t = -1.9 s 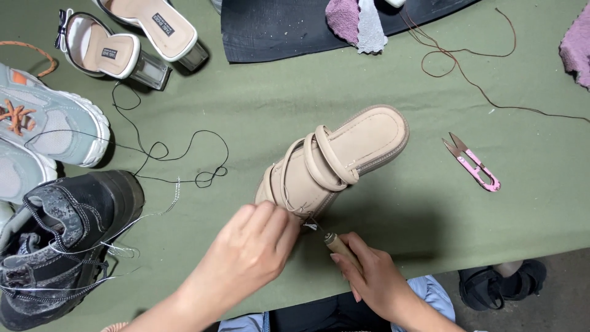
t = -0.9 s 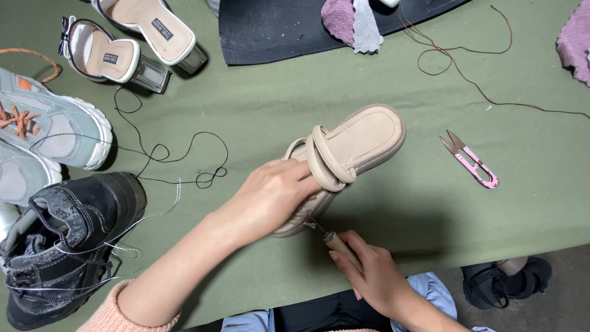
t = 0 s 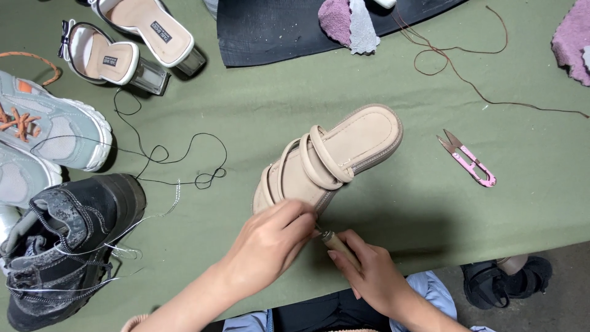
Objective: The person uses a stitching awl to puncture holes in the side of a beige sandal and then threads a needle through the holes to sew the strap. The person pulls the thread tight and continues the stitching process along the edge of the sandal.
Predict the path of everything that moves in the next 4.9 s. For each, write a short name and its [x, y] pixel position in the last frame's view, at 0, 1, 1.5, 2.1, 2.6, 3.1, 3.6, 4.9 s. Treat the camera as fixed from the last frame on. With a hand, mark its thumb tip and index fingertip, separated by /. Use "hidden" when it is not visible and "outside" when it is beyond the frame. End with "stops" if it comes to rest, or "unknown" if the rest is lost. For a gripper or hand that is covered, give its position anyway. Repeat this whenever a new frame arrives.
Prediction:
beige strappy sandal: [328, 165] [320, 163] [319, 169] [319, 169] [319, 168] [329, 147] [325, 142] [343, 151]
wooden-handled stitching awl: [337, 245] [324, 240] [318, 239] [306, 227] [304, 223] [320, 216] [324, 226] [327, 202]
white stitching thread: [317, 226] [295, 209] [294, 220] [299, 222] [291, 225] [299, 201] [299, 199] [309, 182]
left hand: [311, 224]/[304, 232] [295, 229]/[264, 220] [292, 245]/[274, 247] [300, 252]/[282, 247] [290, 231]/[288, 206] [294, 198]/[299, 195] [289, 196]/[289, 185] [297, 181]/[298, 187]
right hand: [332, 255]/[334, 256] [320, 245]/[319, 255] [323, 243]/[315, 226] [304, 242]/[302, 232] [287, 252]/[284, 248] [289, 235]/[288, 235] [311, 238]/[330, 213] [321, 208]/[328, 199]

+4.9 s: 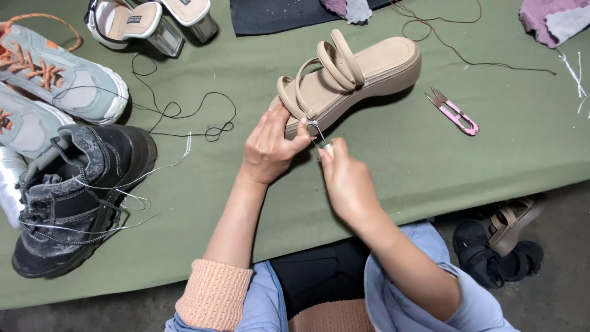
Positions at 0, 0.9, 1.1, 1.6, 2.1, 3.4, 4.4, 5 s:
beige strappy sandal: [345, 85] [354, 95] [355, 96] [359, 95] [363, 94] [336, 112] [330, 114] [330, 114]
wooden-handled stitching awl: [329, 150] [338, 162] [339, 174] [343, 164] [342, 159] [398, 138] [409, 139] [409, 139]
white stitching thread: [313, 127] [322, 133] [321, 135] [322, 132] [329, 128] [310, 154] [301, 161] [302, 159]
left hand: [304, 118]/[304, 121] [313, 126]/[312, 129] [311, 127]/[311, 131] [314, 127]/[316, 129] [333, 138]/[310, 110] [308, 158]/[288, 134] [299, 161]/[300, 167] [290, 159]/[293, 158]
right hand: [324, 153]/[330, 151] [330, 163]/[343, 158] [339, 154]/[325, 168] [334, 167]/[348, 164] [342, 153]/[332, 167] [386, 153]/[400, 132] [323, 164]/[322, 156] [330, 169]/[336, 154]

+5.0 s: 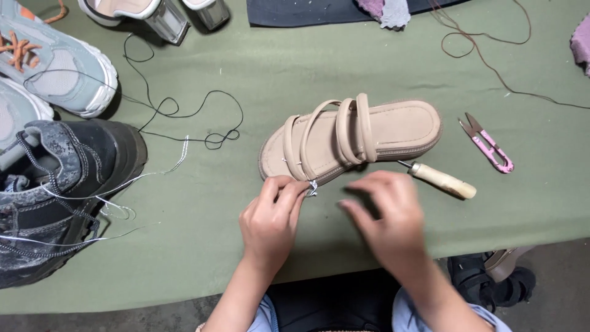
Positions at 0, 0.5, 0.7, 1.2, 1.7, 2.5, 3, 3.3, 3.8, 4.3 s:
wooden-handled stitching awl: [439, 179] [439, 179] [439, 179] [439, 179] [439, 179] [431, 176] [430, 200] [444, 203] [425, 193] [372, 213]
left hand: [299, 185]/[303, 185] [296, 193]/[298, 189] [290, 191]/[297, 189] [295, 189]/[300, 187] [307, 180]/[307, 186] [305, 182]/[307, 186] [313, 187]/[308, 196] [300, 181]/[301, 188] [307, 186]/[308, 178] [305, 182]/[305, 181]
right hand: [343, 201]/[352, 185] [317, 187]/[319, 188] [313, 188]/[315, 191] [332, 194]/[339, 189] [320, 187]/[325, 189] [430, 187]/[442, 176] [421, 209]/[437, 189] [439, 211]/[453, 197] [415, 195]/[425, 188] [361, 219]/[368, 208]

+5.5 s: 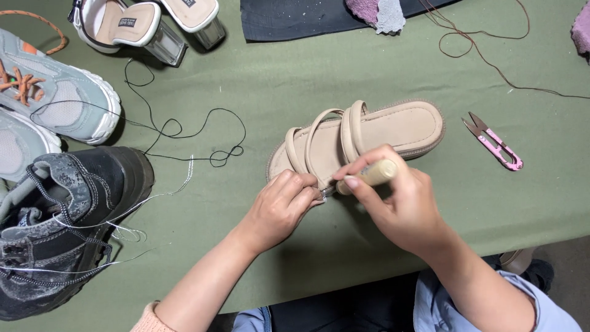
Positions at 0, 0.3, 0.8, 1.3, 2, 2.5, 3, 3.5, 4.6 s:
wooden-handled stitching awl: [363, 178] [345, 157] [344, 151] [360, 182] [439, 158] [452, 152] stops
white stitching thread: [325, 194] [331, 199] [330, 203] [327, 203] [322, 206] [327, 202] [330, 199] [337, 208] [333, 203]
left hand: [318, 192]/[312, 197] [318, 195]/[312, 197] [323, 200]/[314, 199] [324, 199]/[315, 195] [318, 188]/[310, 189] [299, 224]/[296, 215] [340, 204]/[338, 205] [340, 218]/[338, 228] [329, 213]/[329, 217]
right hand: [351, 178]/[354, 174] [329, 159]/[343, 161] [328, 152]/[342, 154] [342, 175]/[351, 180] [430, 163]/[447, 150] [326, 210]/[336, 197] [338, 231]/[330, 231] [433, 183]/[434, 167] [346, 191]/[344, 186]

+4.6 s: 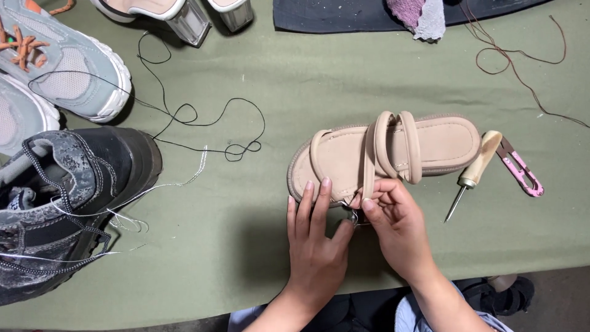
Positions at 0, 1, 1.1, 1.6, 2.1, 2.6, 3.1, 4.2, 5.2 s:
white stitching thread: [351, 212] [367, 208] [369, 208] [356, 203] [358, 205] [352, 227] [345, 212] [342, 208] [339, 206]
left hand: [348, 222]/[347, 226] [332, 205]/[345, 209] [342, 203]/[344, 209] [339, 199]/[344, 203] [339, 195]/[341, 203] [345, 221]/[335, 213] [343, 215]/[344, 219] [330, 215]/[333, 221] [333, 207]/[334, 209]
right hand: [366, 201]/[364, 195] [395, 216]/[385, 226] [395, 214]/[387, 224] [388, 208]/[381, 225] [384, 219]/[372, 234] [366, 247]/[361, 250] [363, 242]/[365, 233] [355, 209]/[356, 212] [352, 210]/[353, 210]

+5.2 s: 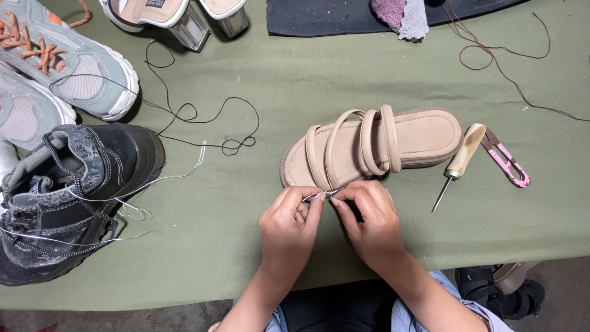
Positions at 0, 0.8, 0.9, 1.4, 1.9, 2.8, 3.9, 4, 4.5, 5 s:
white stitching thread: [324, 195] [335, 192] [336, 191] [336, 191] [335, 192] [336, 195] [333, 197] [332, 197] stops
right hand: [337, 199]/[339, 199] [340, 195]/[341, 198] [339, 196]/[340, 198] [339, 195]/[340, 198] [339, 195]/[340, 198] [349, 192]/[351, 189] [340, 198]/[340, 199] [340, 199]/[340, 198] [338, 197]/[337, 194] [334, 194]/[338, 197]

